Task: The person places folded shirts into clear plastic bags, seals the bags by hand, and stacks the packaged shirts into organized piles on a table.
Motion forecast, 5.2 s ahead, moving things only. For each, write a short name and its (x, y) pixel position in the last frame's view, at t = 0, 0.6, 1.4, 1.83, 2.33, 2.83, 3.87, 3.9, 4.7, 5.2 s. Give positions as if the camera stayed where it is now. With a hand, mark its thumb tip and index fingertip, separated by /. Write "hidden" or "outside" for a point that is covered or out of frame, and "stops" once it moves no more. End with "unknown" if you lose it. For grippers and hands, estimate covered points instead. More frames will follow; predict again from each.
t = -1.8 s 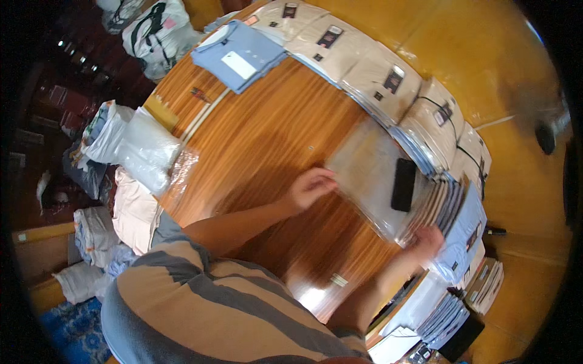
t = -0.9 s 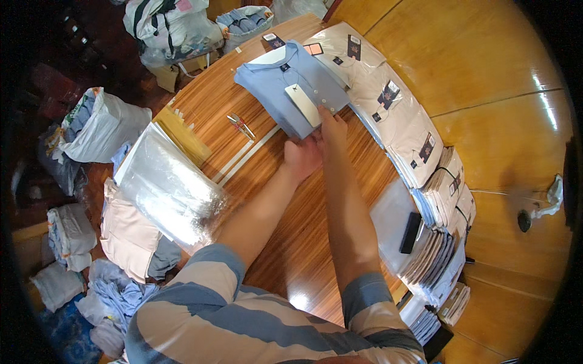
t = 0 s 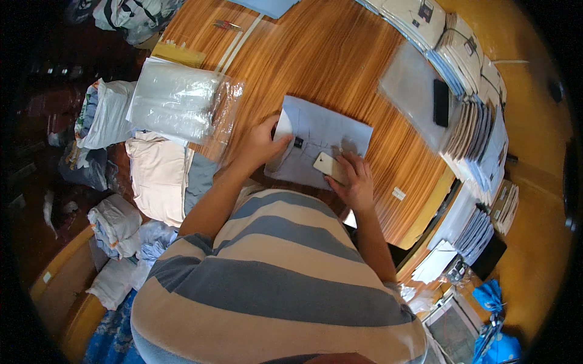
folded light blue shirt with dark tag: (321, 146) (322, 144) (320, 137) (335, 135) (332, 139) (330, 137) (329, 145) stops
clear plastic bag: hidden hidden hidden hidden hidden hidden (449, 102) (458, 111) (373, 95) (340, 108)
left hand: (293, 140)/(282, 118) (294, 133)/(279, 104) (282, 135)/(281, 121) (276, 132)/(275, 130) (287, 161)/(282, 158) (290, 161)/(284, 153) (406, 107)/(418, 95) (408, 108)/(420, 92) (371, 93)/(368, 87) (325, 81)/(322, 77)
right hand: (333, 175)/(343, 157) (348, 152)/(356, 144) (359, 139)/(369, 133) (342, 179)/(344, 180) (357, 167)/(363, 167) (331, 135)/(343, 144) (481, 109)/(479, 111) (490, 113)/(487, 116) (403, 121)/(400, 123) (372, 109)/(379, 111)

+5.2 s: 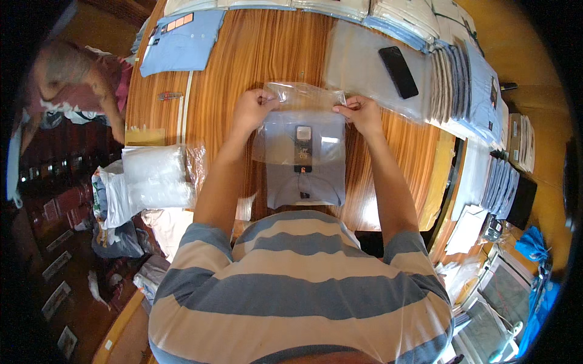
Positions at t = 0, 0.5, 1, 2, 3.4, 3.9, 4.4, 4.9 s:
folded light blue shirt with dark tag: (305, 158) (305, 158) (305, 158) (300, 160) (286, 186) (256, 159) (275, 123) (277, 123)
clear plastic bag: (302, 123) (303, 148) (306, 148) (300, 159) (287, 194) (261, 163) (280, 136) (282, 135)
left hand: (275, 104)/(272, 101) (264, 129)/(266, 127) (272, 169)/(270, 167) (298, 202)/(297, 184) (269, 220)/(270, 216) (294, 158)/(279, 134) (305, 164)/(319, 144) (321, 172)/(337, 160)
right hand: (336, 108)/(344, 106) (335, 129)/(341, 121) (336, 167)/(347, 155) (338, 191)/(340, 191) (344, 195)/(357, 182) (304, 173)/(304, 171) (333, 176)/(331, 164) (347, 177)/(347, 171)

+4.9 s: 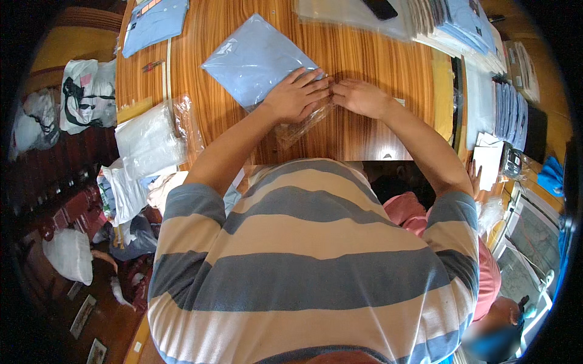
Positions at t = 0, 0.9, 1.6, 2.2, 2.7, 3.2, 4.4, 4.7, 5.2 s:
folded light blue shirt with dark tag: (260, 64) (268, 62) (272, 63) (277, 62) (280, 74) (280, 74) (270, 77) (270, 69) (267, 63)
clear plastic bag: (266, 73) (272, 71) (275, 72) (277, 71) (282, 84) (283, 82) (271, 79) (270, 70) (267, 64)
left hand: (314, 104)/(329, 89) (312, 101)/(331, 86) (311, 110)/(330, 98) (313, 111)/(334, 100) (309, 128)/(320, 101) (275, 163)/(279, 137) (240, 82)/(241, 90) (265, 79)/(253, 67) (277, 84)/(267, 62)
right hand: (342, 104)/(341, 98) (329, 121)/(325, 115) (310, 137)/(304, 127) (296, 156)/(289, 145) (335, 127)/(333, 103) (332, 114)/(332, 109) (313, 65)/(320, 72) (309, 59)/(316, 69) (290, 63)/(303, 37)

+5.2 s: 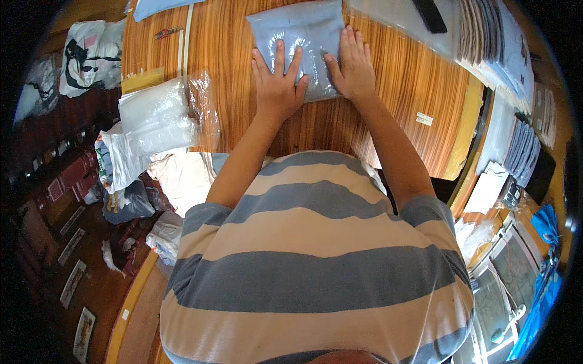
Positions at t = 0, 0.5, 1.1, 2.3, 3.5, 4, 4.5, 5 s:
folded light blue shirt with dark tag: (301, 51) (314, 69) (322, 70) (319, 64) (506, 43) (519, 47) stops
clear plastic bag: (301, 51) (313, 69) (322, 69) (319, 64) (506, 44) (519, 47) stops
folded light blue shirt with orange-patterned tag: (164, 6) (164, 6) (164, 6) (164, 6) (164, 6) (164, 6) outside outside
left hand: (308, 75)/(301, 49) (307, 77)/(304, 51) (330, 79)/(326, 51) (246, 38)/(279, 35) (505, 25)/(490, 13) (384, 24)/(379, 19) (222, 2)/outside outside
right hand: (327, 56)/(345, 30) (329, 105)/(333, 80) (316, 80)/(339, 52) (355, 124)/(365, 118) (524, 61)/(526, 67) (429, 22)/(428, 18) outside outside

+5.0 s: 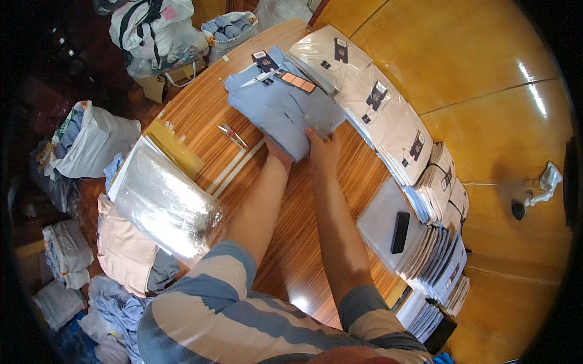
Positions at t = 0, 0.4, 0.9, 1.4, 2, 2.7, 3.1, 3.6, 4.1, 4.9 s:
folded light blue shirt with orange-patterned tag: (284, 107) (301, 234) (285, 275) (286, 276) (284, 274) (306, 270) (315, 274) (316, 271) (313, 267) (316, 265)
left hand: (276, 114)/(295, 103) (267, 198)/(292, 196) (271, 260)/(271, 240) (273, 260)/(272, 235) (270, 252)/(272, 235) (264, 291)/(267, 278) (263, 283)/(277, 275) (265, 283)/(267, 280) (270, 278)/(265, 271) (273, 273)/(273, 270)
right hand: (308, 129)/(321, 122) (324, 254)/(331, 245) (313, 244)/(314, 230) (282, 217)/(278, 215) (293, 266)/(298, 254) (340, 267)/(354, 261) (298, 312)/(312, 305) (305, 309)/(310, 307) (309, 301)/(312, 296) (317, 300)/(313, 297)

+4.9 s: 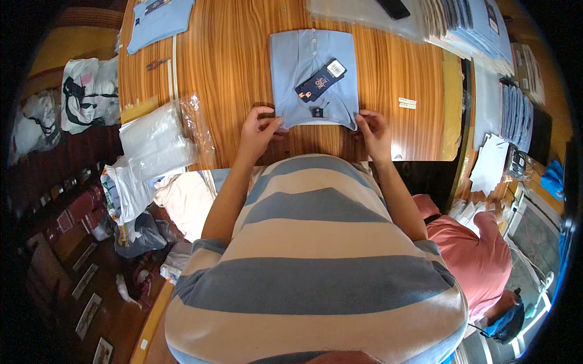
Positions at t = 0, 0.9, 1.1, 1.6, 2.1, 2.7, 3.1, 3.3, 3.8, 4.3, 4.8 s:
folded light blue shirt with orange-patterned tag: (314, 79) (311, 108) stops
clear plastic bag: hidden hidden hidden hidden (354, 2) outside (360, 22) (320, 18) (291, 9) (300, 18) (296, 23)
left hand: (280, 119)/(281, 117) (284, 153)/(275, 152) (283, 155)/(275, 156) (286, 159)/(274, 167) (351, 27)/(357, 14) (382, 1)/outside (335, 1)/(336, 6) (303, 25)/(304, 22) (275, 55)/(275, 49) (272, 59)/(268, 55) (274, 67)/(273, 66)
right hand: (357, 119)/(354, 119) (348, 148)/(352, 149) (346, 153)/(351, 153) (357, 113)/(363, 112) outside outside (385, 43)/(369, 39) (353, 49)/(345, 44) (336, 38)/(336, 37) (343, 58)/(345, 57) (349, 59)/(346, 62)

